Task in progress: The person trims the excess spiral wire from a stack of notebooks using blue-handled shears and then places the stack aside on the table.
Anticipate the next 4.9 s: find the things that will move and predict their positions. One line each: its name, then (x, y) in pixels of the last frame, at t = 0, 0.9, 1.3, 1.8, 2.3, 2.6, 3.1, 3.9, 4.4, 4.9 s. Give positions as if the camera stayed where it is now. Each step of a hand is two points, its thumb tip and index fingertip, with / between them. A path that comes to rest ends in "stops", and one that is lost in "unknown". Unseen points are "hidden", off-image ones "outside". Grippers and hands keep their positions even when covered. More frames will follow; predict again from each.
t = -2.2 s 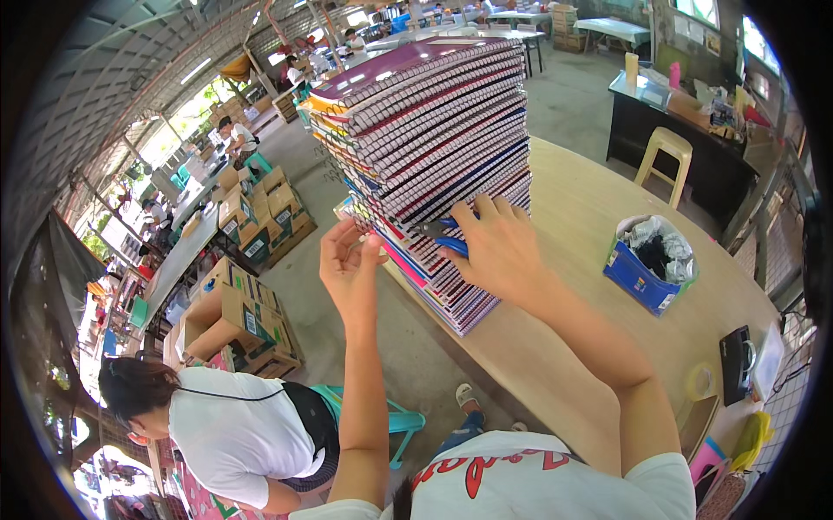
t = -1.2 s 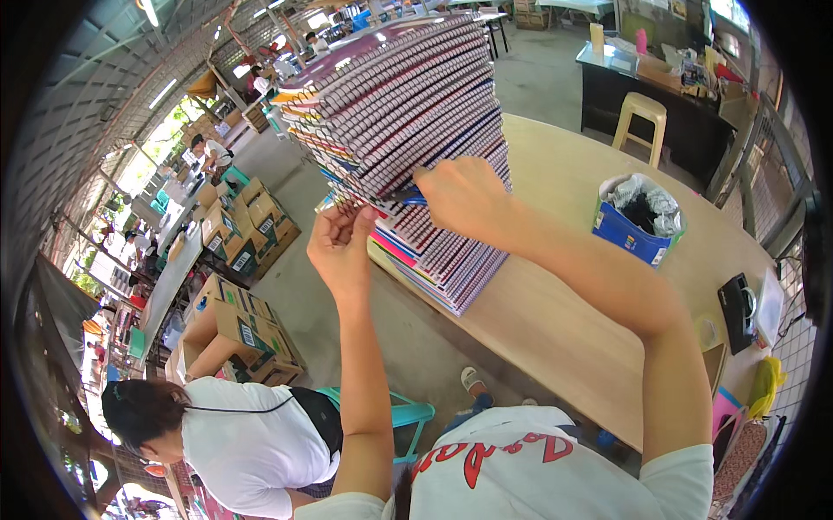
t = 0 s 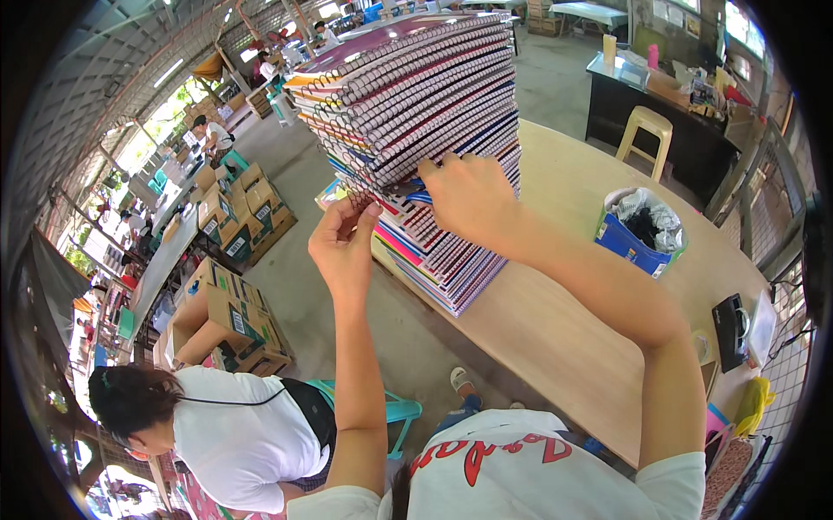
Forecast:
blue-handled shears: (411, 190) (415, 184) (407, 184) (406, 185) (415, 182) (412, 180) (406, 178) (396, 173) (424, 161) (413, 161)
bunch of spiral wire offcuts: (359, 204) (356, 193) (355, 197) (354, 196) (353, 198) (352, 192) (353, 185) (351, 190) (358, 179) (359, 168)
left hand: (371, 207)/(364, 198) (367, 200)/(345, 176) (366, 201)/(337, 171) (366, 201)/(339, 166) (361, 208)/(339, 175) (356, 203)/(342, 174) (354, 191)/(345, 176) (351, 192)/(345, 175) (362, 180)/(351, 164) (356, 170)/(351, 163)
right hand: (440, 196)/(442, 181) (429, 198)/(440, 166) (441, 187)/(434, 170) (441, 184)/(435, 165) (451, 185)/(446, 169) (442, 190)/(442, 163) (439, 181)/(438, 172) (431, 180)/(430, 164) (440, 179)/(457, 150) (445, 165)/(445, 161)

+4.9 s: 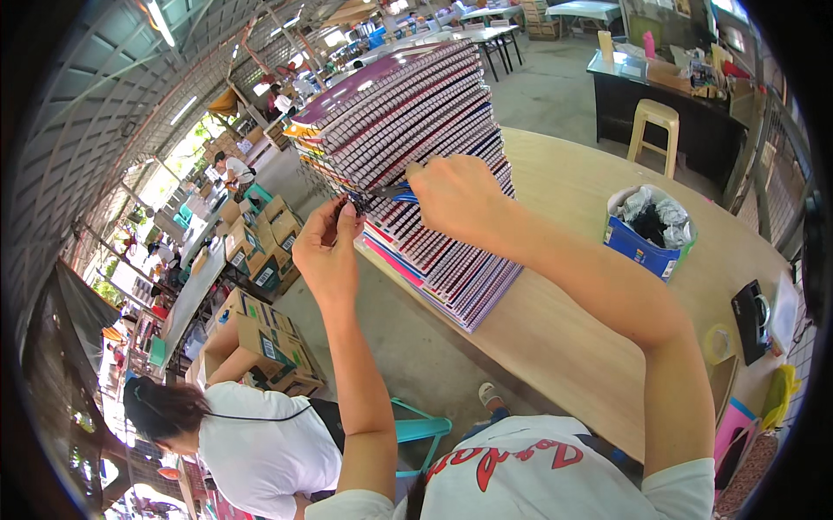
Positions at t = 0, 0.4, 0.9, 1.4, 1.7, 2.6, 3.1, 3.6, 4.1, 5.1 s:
blue-handled shears: (397, 192) (396, 184) (394, 184) (386, 187) (484, 114) (422, 186) (391, 179) (394, 174) (382, 173) (375, 167)
bunch of spiral wire offcuts: (351, 204) (352, 203) (350, 204) (349, 206) (414, 225) hidden hidden hidden hidden hidden
left hand: (348, 206)/(345, 200) (347, 207)/(342, 197) (347, 210)/(343, 200) (345, 211)/(342, 203) (405, 233)/(403, 221) (335, 222)/(304, 213) (342, 187)/(329, 183) (344, 187)/(331, 181) (340, 190)/(325, 182) (334, 187)/(326, 178)
right hand: (426, 193)/(427, 189) (427, 188)/(423, 165) (412, 200)/(422, 165) (417, 187)/(416, 184) (499, 130)/(507, 118) (434, 205)/(441, 164) (403, 197)/(414, 161) (423, 178)/(422, 165) (398, 191)/(410, 156) (401, 175)/(404, 158)

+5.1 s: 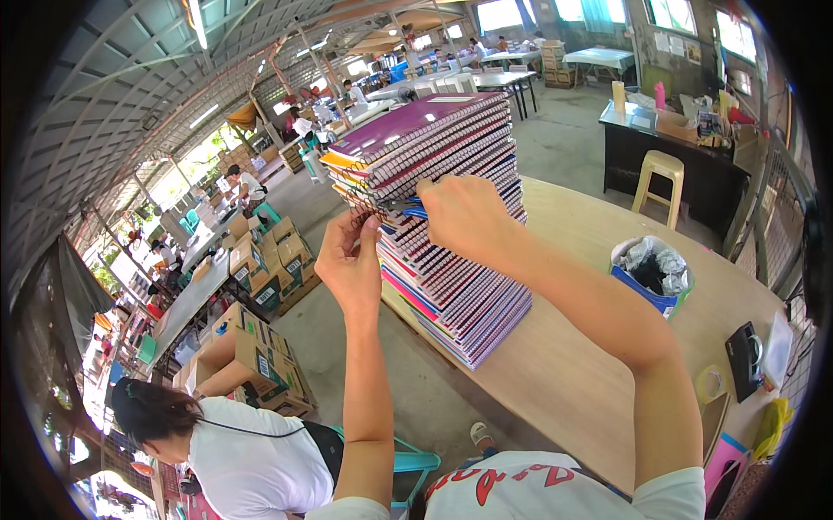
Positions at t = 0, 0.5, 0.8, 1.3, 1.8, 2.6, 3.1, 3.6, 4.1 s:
blue-handled shears: (409, 205) (413, 197) (410, 195) (409, 186) (409, 186) (412, 175) (403, 180) (404, 162) (391, 167)
bunch of spiral wire offcuts: (361, 216) (355, 212) (359, 208) (348, 201) (359, 195) (352, 194) (344, 193) (337, 192) (342, 184)
left hand: (370, 219)/(363, 210) (361, 215)/(338, 197) (363, 213)/(355, 204) (355, 208)/(340, 185) (356, 203)/(349, 191) (361, 199)/(351, 177) unknown
right hand: (431, 216)/(436, 201) (422, 218)/(441, 188) (428, 208)/(440, 190) (419, 204)/(438, 174) (418, 209)/(439, 177) (419, 193)/(439, 161) (417, 194)/(435, 171) (413, 178)/(433, 147) (411, 179)/(423, 159)

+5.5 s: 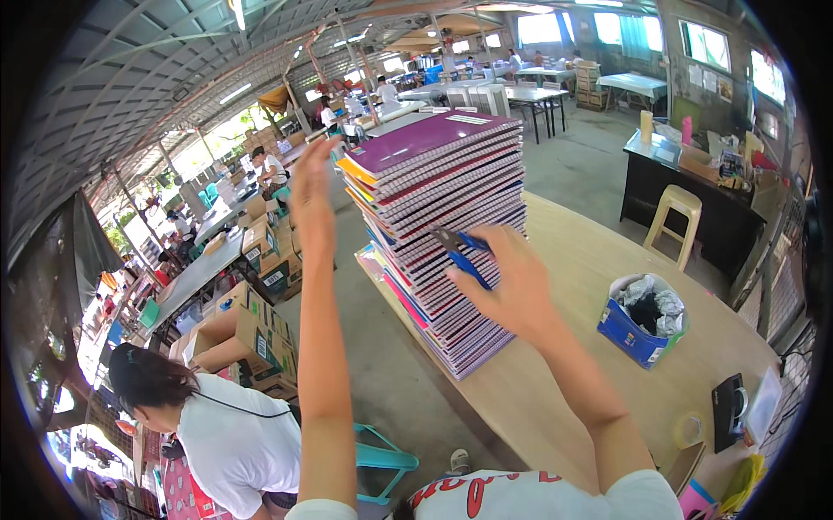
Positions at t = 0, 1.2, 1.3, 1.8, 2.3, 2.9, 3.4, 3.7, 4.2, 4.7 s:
blue-handled shears: (457, 246) (414, 206) (419, 210) (428, 214) (418, 215) (423, 230) (409, 215) (406, 213) (419, 225) (416, 232)
left hand: (319, 165)/(335, 147) (375, 168)/(395, 164) stops
right hand: (462, 273)/(481, 236) (415, 224)/(432, 202) (413, 222)/(428, 218) (424, 235)/(445, 212) (418, 224)/(429, 229) (412, 214)/(427, 226) (413, 230)/(436, 208) (409, 226)/(433, 211) (420, 245)/(440, 214) (418, 247)/(439, 229)

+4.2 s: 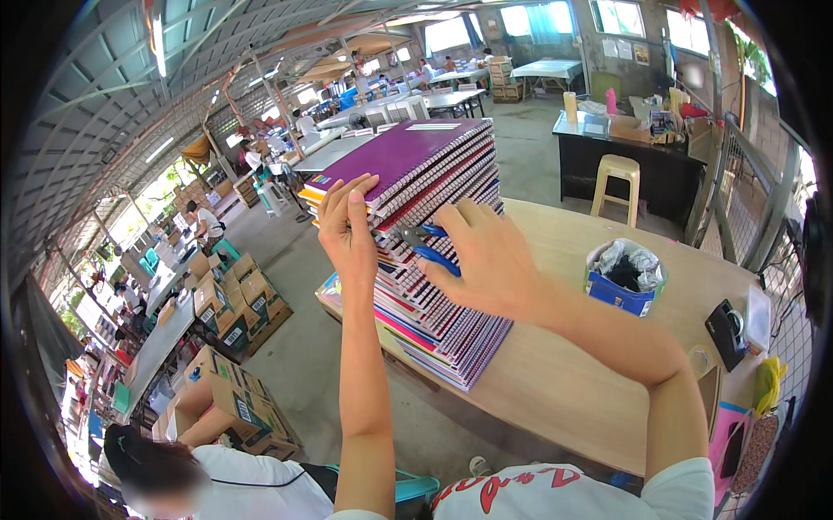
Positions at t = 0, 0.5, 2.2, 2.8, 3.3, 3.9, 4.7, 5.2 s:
blue-handled shears: (423, 242) (419, 250) (429, 271) (431, 276) (436, 284) (419, 295) (427, 302) (428, 303)
right hand: (429, 263)/(443, 226) (426, 266)/(442, 242) (430, 285)/(448, 264) (431, 292)/(450, 271) (432, 304)/(451, 279) (419, 313)/(439, 292) (425, 308)/(439, 301) (426, 318)/(444, 299)

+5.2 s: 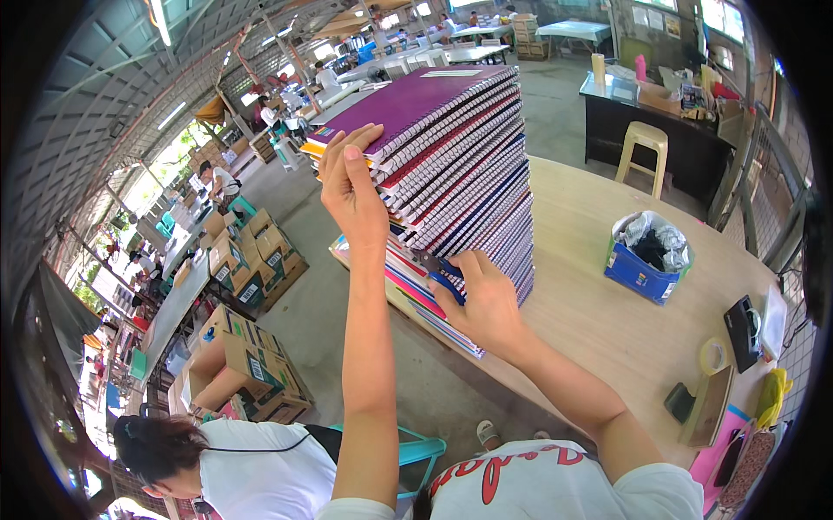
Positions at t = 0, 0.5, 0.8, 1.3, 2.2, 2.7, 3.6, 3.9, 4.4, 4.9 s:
blue-handled shears: (440, 270) (443, 274) (452, 292) (437, 277) (463, 299) (457, 289) (458, 287) (460, 288) (462, 292) (456, 300)
right hand: (437, 286)/(457, 266) (440, 290)/(462, 268) (443, 292)/(456, 283) (436, 291)/(459, 272) (449, 290)/(459, 293) (452, 308)/(463, 298) (457, 304)/(477, 280) (457, 302)/(474, 281) (459, 306)/(477, 286) (451, 314)/(470, 296)

